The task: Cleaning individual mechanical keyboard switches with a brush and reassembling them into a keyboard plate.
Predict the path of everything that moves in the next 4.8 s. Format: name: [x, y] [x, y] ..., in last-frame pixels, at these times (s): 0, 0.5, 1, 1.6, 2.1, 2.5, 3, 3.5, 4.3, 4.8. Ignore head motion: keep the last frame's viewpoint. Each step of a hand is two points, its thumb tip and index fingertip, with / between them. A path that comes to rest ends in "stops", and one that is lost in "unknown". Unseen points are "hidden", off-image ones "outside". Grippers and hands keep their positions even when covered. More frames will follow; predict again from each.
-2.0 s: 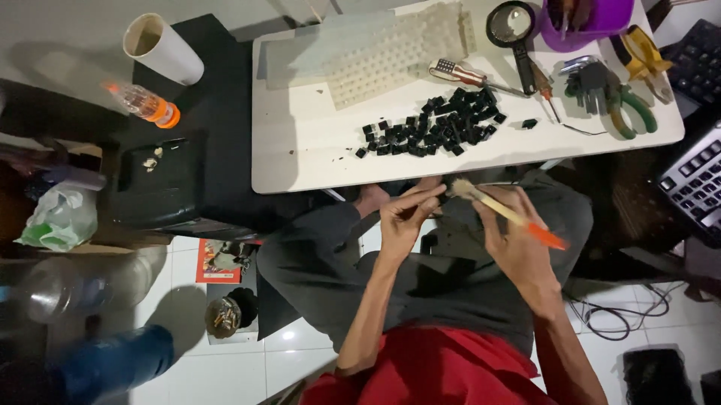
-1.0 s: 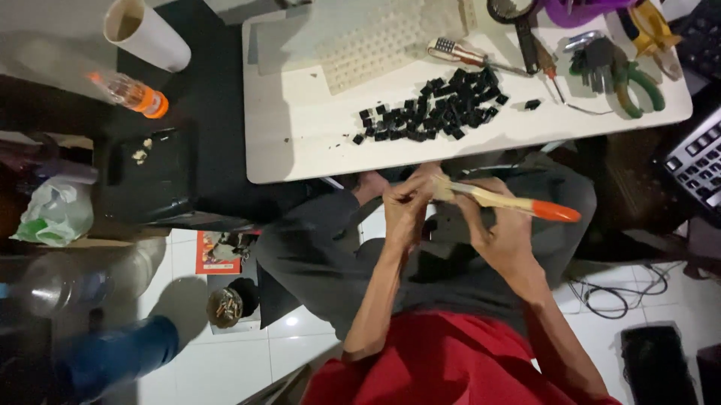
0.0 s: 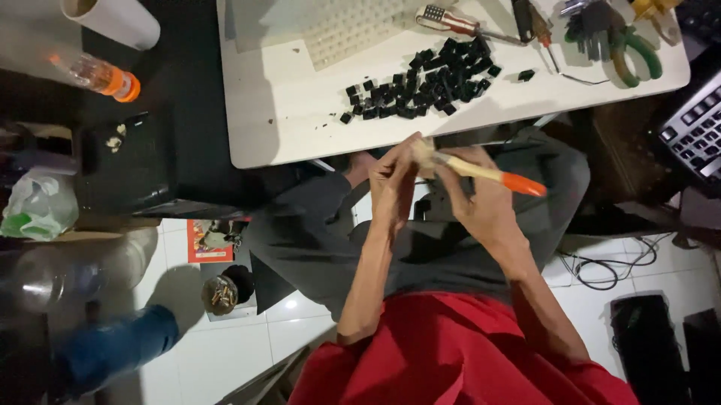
paintbrush with orange tip: [479, 171] [485, 172] [497, 168] [490, 183] [484, 184] [478, 190] [487, 188] [385, 49] [362, 49] [359, 41]
pile of black keycaps: [425, 83] [425, 83] [425, 83] [425, 83] [433, 77] [430, 82] [438, 78] [449, 67] [452, 58] [466, 40]
single black keycap: [415, 152] [422, 153] [420, 144] [394, 75] hidden hidden hidden hidden hidden hidden
left hand: [416, 152]/[418, 132] [424, 151]/[426, 135] [427, 148]/[421, 133] [401, 77]/[395, 60] [414, 90]/[369, 67] [431, 92]/[378, 65] [436, 82]/[403, 62] [441, 78]/[412, 52] [453, 80]/[417, 49] [439, 68]/[430, 56]
right hand: [437, 166]/[441, 156] [448, 164]/[451, 156] [456, 162]/[458, 157] [454, 182]/[455, 178] [454, 187]/[455, 181] [450, 192]/[452, 186] [455, 191]/[457, 182] [379, 70]/[387, 65] [360, 62]/[377, 56] [356, 58]/[367, 52]

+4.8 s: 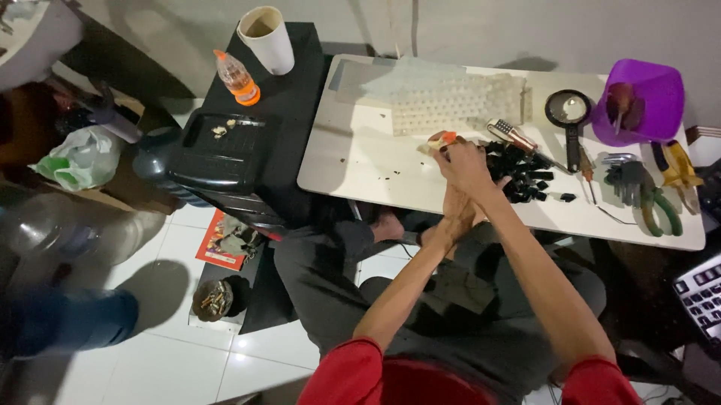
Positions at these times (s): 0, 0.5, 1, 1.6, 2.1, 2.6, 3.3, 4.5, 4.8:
paintbrush with orange tip: [437, 143] [408, 150] [393, 127] [373, 164] [412, 158] [430, 210] [451, 218] [384, 156] [344, 140]
pile of black keycaps: [518, 172] [528, 179] [530, 180] [530, 188] [499, 189] stops
left hand: [482, 186]/[478, 174] [456, 224]/[454, 219] [476, 223]/[478, 210] [503, 222]/[506, 191] [511, 287]/[520, 265] [485, 314]/[497, 294] [481, 321]/[491, 303] [470, 311]/[477, 290] [456, 310]/[462, 291]
right hand: [430, 154]/[439, 153] [412, 157]/[428, 168] [392, 139]/[390, 137] [377, 170]/[369, 167] [408, 172]/[404, 164] [425, 216]/[418, 209] [435, 222]/[435, 211] [380, 166]/[376, 157] [346, 148]/[343, 142]

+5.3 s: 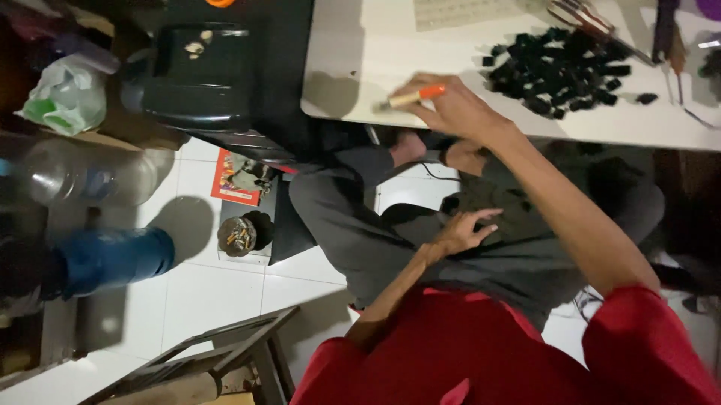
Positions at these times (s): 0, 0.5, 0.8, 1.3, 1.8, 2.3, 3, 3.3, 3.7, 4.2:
paintbrush with orange tip: [408, 98] [472, 127] [480, 130] [453, 110] [429, 78] stops
black multimedia keyboard: outside outside outside outside outside outside outside outside [705, 259] [523, 257]
left hand: [496, 226]/[503, 208] [513, 240]/[516, 228] [515, 250]/[514, 236] [506, 238]/[506, 231] [519, 224]/[523, 226] [541, 241]/[540, 221] [537, 254]/[542, 246] [558, 265]/[565, 257] [586, 231]/[582, 220] [468, 202]/[435, 193]
right hand: [403, 109]/[394, 100] [474, 140]/[463, 117] [475, 144]/[466, 129] [443, 130]/[453, 106] [471, 133]/[475, 104] outside outside outside [626, 295]/[652, 292] [562, 308]/[545, 317]

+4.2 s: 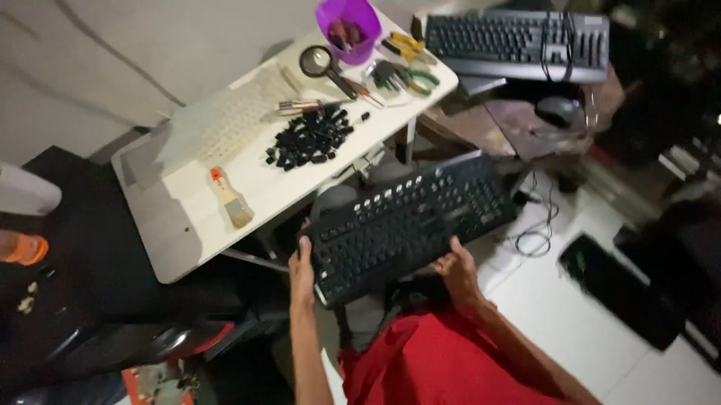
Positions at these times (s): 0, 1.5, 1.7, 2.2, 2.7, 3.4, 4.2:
black multimedia keyboard: [408, 228] [384, 195] [383, 193] [383, 193] [388, 189] [382, 190] [384, 184]
single black keycap: hidden [333, 131] [330, 129] [334, 139] [350, 170] [353, 179] [345, 188]
left hand: [312, 224]/[307, 240] [276, 222]/[298, 227] [273, 224]/[296, 226] [275, 223]/[298, 220] [281, 223]/[301, 217] [279, 222]/[299, 217] [276, 225]/[297, 227]
right hand: [449, 236]/[448, 251] [330, 134]/[334, 126] [327, 134]/[332, 126] [343, 143]/[335, 127] [356, 176]/[349, 162] [360, 181]/[353, 171] [348, 198]/[346, 180]

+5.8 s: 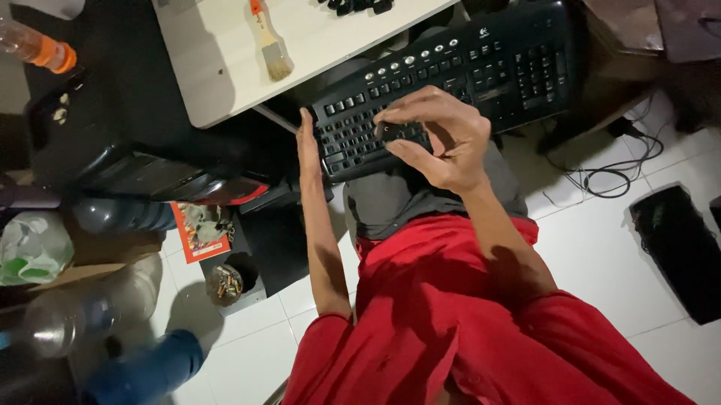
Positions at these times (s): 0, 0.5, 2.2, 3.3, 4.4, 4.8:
black multimedia keyboard: [439, 92] [438, 93] [441, 75] [443, 78] [449, 65] [424, 60]
left hand: [306, 103]/[309, 101] [310, 99]/[331, 99] [299, 82]/[324, 85] [311, 67]/[309, 82] [313, 51]/[313, 63] [307, 16]/[308, 63]
right hand: [392, 139]/[393, 115] [578, 69]/[572, 97] [715, 122]/[715, 99] [617, 180]/[685, 163] [439, 172]/[428, 169] [418, 203]/[414, 210]

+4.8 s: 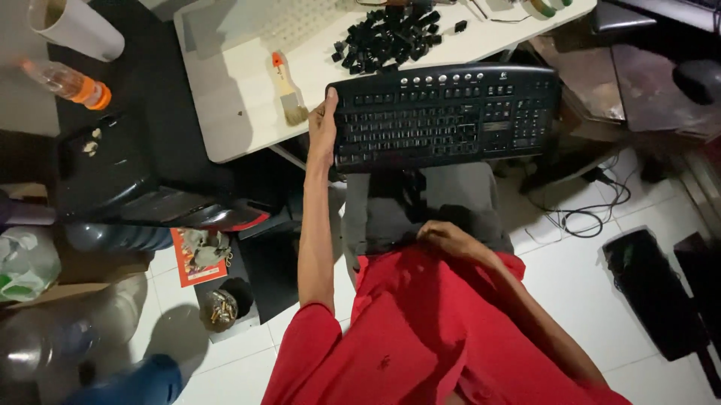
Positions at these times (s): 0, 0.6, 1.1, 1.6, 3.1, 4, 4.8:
black multimedia keyboard: [444, 118] [437, 128] [428, 139] [447, 108] [437, 117] [431, 123] [437, 127]
single black keycap: hidden [432, 204] [434, 160] [454, 119] [419, 107] [448, 35] [437, 50]
left hand: [343, 77]/[338, 114] [348, 95]/[341, 106] [333, 103]/[330, 121] [343, 64]/[329, 89] [327, 96]/[328, 111] [322, 98]/[323, 117] [324, 105]/[327, 124]
right hand: [426, 238]/[421, 243] [435, 203]/[433, 201] [437, 170]/[434, 155] [459, 125]/[460, 108] [420, 114]/[418, 98] [448, 39]/[448, 29] [438, 64]/[437, 39]

